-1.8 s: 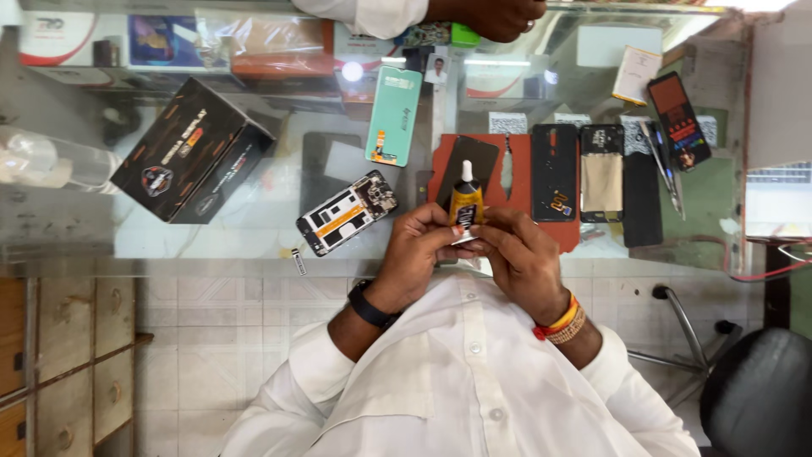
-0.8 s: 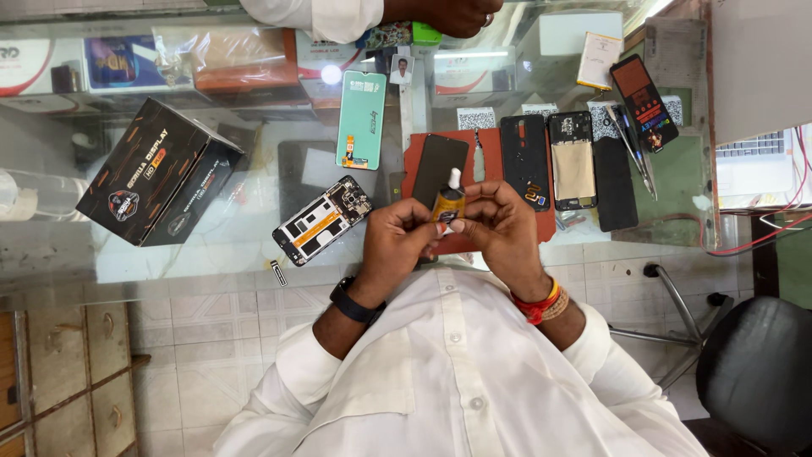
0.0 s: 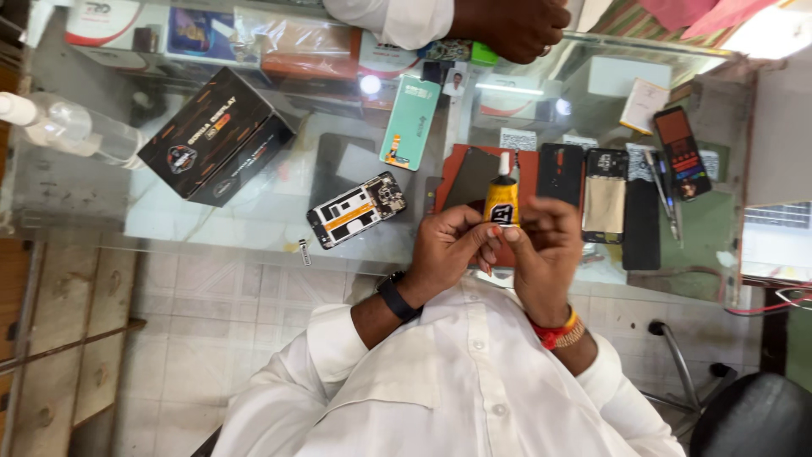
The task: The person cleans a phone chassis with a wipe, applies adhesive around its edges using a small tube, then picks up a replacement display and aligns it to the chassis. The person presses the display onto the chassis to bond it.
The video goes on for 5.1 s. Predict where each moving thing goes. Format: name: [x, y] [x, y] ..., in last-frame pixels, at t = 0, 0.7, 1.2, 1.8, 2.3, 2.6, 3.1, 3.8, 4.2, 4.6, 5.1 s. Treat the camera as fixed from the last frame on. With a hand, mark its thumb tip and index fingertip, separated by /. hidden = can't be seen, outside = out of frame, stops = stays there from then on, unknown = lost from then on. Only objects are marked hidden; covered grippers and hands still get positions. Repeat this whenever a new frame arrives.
yellow adhesive tube: [502, 206] [502, 256] [504, 261] [521, 247] [546, 238] [553, 235] [554, 232] [494, 206] [482, 208] stops
phone chassis: [357, 209] [357, 209] [357, 209] [357, 209] [357, 209] [368, 212] [368, 207] [468, 243] [472, 242] stops
small white tube cap: [504, 164] [487, 243] [457, 208] [423, 169] [402, 162] [432, 162] stops
left hand: [490, 228]/[492, 233] [486, 253]/[490, 240] [490, 257]/[498, 241] [413, 170]/[410, 167] [401, 173]/[390, 157] [383, 236]/[373, 196] [389, 222]/[387, 192] [424, 212]/[468, 188] [431, 203]/[470, 195] [434, 202]/[477, 197] [437, 202]/[479, 195]
right hand: [509, 229]/[530, 206] [517, 258]/[497, 254] [514, 267]/[496, 259] [537, 255]/[521, 245] [559, 246]/[543, 237] [567, 243]/[548, 236] [568, 240]/[552, 229] [505, 220]/[516, 201] [495, 221]/[504, 205] [490, 216]/[496, 204] [491, 215]/[499, 201]

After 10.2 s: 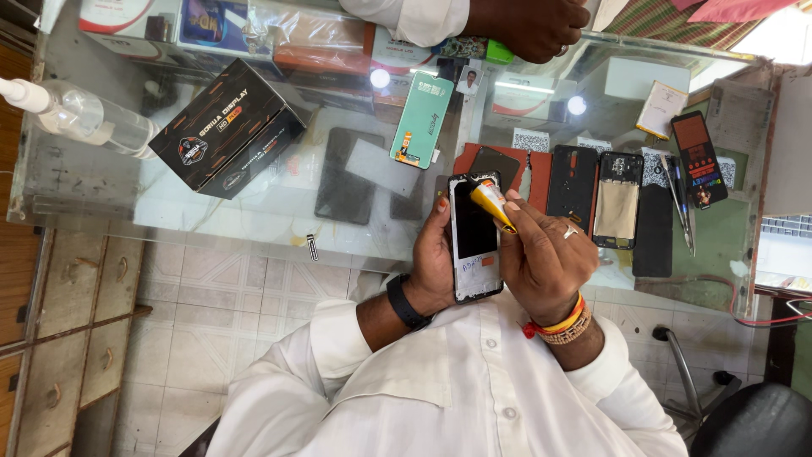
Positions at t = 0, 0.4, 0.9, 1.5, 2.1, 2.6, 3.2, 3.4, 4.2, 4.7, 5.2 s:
yellow adhesive tube: [490, 203] [488, 203] [495, 201] [483, 203] [481, 205] [482, 205] [479, 207] [478, 208] [480, 208] [477, 207] [474, 209]
left hand: [440, 199]/[480, 191] [441, 198]/[481, 189] [443, 197]/[483, 188] [443, 197]/[483, 189] [444, 198]/[482, 191] [445, 197]/[481, 185] [443, 196]/[479, 186] [443, 200]/[484, 192] [443, 194]/[479, 183] [442, 192]/[479, 178] [444, 187]/[500, 188]
right hand: [509, 212]/[511, 204] [508, 213]/[510, 205] [515, 209]/[515, 200] [501, 213]/[505, 203] [501, 217]/[501, 207] [503, 216]/[503, 204] [499, 220]/[500, 208] [498, 222]/[499, 208] [503, 221]/[501, 209] [495, 217]/[496, 205] [488, 223]/[491, 209]

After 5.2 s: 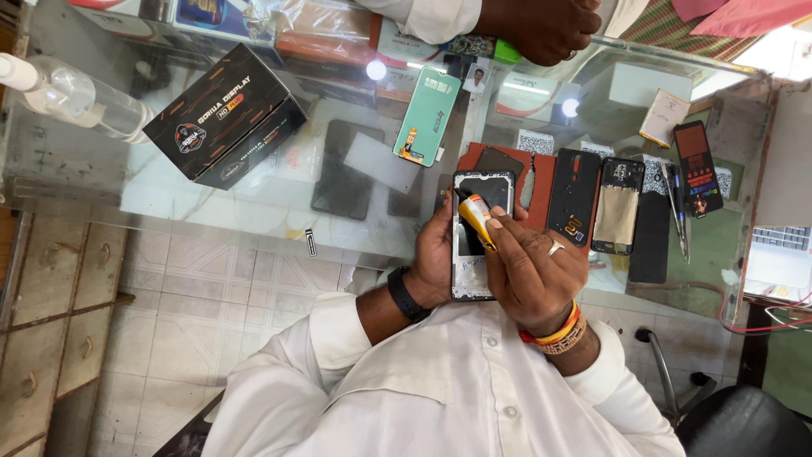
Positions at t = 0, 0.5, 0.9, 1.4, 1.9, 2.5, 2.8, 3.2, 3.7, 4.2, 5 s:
phone chassis: [482, 235] [481, 227] [480, 221] [480, 218] [479, 215] [480, 209] [480, 207] [479, 195] [475, 188] [475, 180] [475, 164]
left hand: [445, 191]/[502, 195] [445, 186]/[502, 189] [442, 179]/[502, 179] [439, 174]/[502, 172] [437, 172]/[499, 168] [437, 169]/[501, 163] [437, 168]/[502, 162] [434, 155]/[499, 151] [432, 151]/[494, 144] [431, 144]/[492, 131] [429, 129]/[493, 111]
right hand: [491, 232]/[495, 218] [487, 230]/[491, 219] [487, 229]/[489, 217] [486, 231]/[489, 222] [485, 233]/[486, 223] [483, 235]/[484, 226] [485, 238]/[485, 229] [484, 239]/[487, 226] [476, 240]/[482, 226] [482, 237]/[482, 226] [486, 239]/[487, 228]

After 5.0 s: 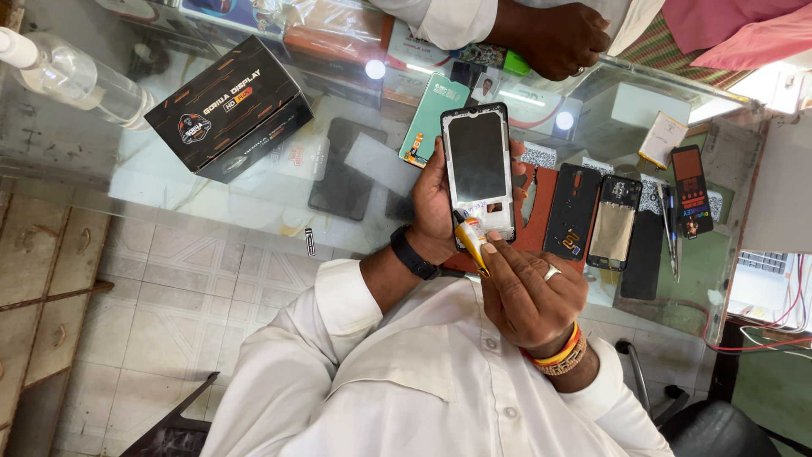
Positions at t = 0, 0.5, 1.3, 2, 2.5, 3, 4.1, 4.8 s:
yellow adhesive tube: [472, 241] [474, 243] [475, 247] [476, 251] [478, 253] [480, 253] [486, 256] [495, 259]
phone chassis: [478, 175] [479, 170] [477, 160] [480, 154] [492, 153] [514, 171] [515, 181] [516, 178]
left hand: [435, 137]/[501, 124] [437, 130]/[503, 120] [434, 121]/[497, 107] [436, 117]/[498, 102] [451, 108]/[514, 103] [495, 116]/[556, 140] [504, 125]/[555, 154] [504, 123]/[554, 152]
right hand: [488, 252]/[491, 242] [489, 255]/[493, 247] [492, 261]/[493, 250] [494, 266]/[494, 255] [497, 264]/[496, 255] [498, 261]/[501, 254] [501, 263]/[509, 255] [512, 266]/[518, 259]

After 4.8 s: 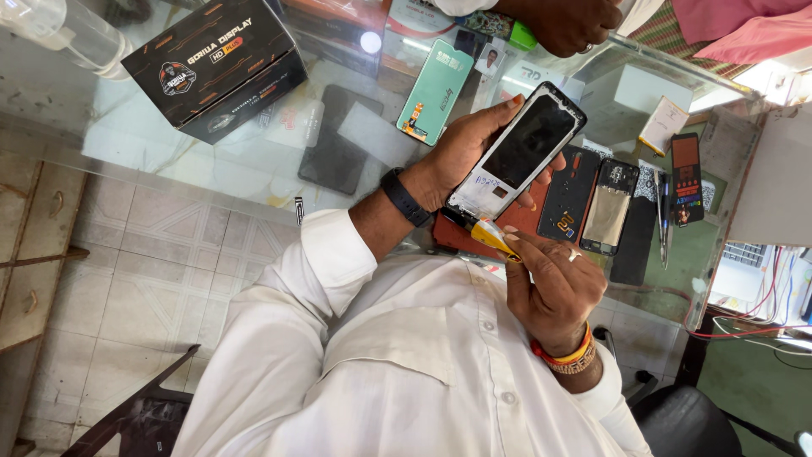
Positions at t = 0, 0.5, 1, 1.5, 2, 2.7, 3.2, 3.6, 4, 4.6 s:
yellow adhesive tube: [492, 237] [497, 240] [502, 240] [507, 243] [508, 246] [513, 243] [508, 244] [512, 244] [514, 242] [553, 222]
phone chassis: [516, 156] [518, 154] [515, 150] [514, 151] [516, 152] [516, 150] [516, 152] [515, 153] [515, 153] [495, 144]
left hand: [509, 97]/[557, 131] [509, 96]/[560, 130] [506, 91]/[558, 123] [506, 95]/[554, 123] [508, 97]/[547, 121] [508, 97]/[547, 116] [509, 102]/[546, 120] [508, 103]/[547, 119] [508, 103]/[546, 119] [467, 90]/[523, 92]
right hand: [509, 245]/[516, 238] [513, 248]/[520, 241] [518, 247]/[526, 240] [519, 250]/[528, 245] [519, 254]/[532, 247] [524, 251]/[535, 244] [523, 253]/[531, 244] [522, 251]/[534, 245] [525, 250]/[535, 243] [563, 231]/[582, 220]

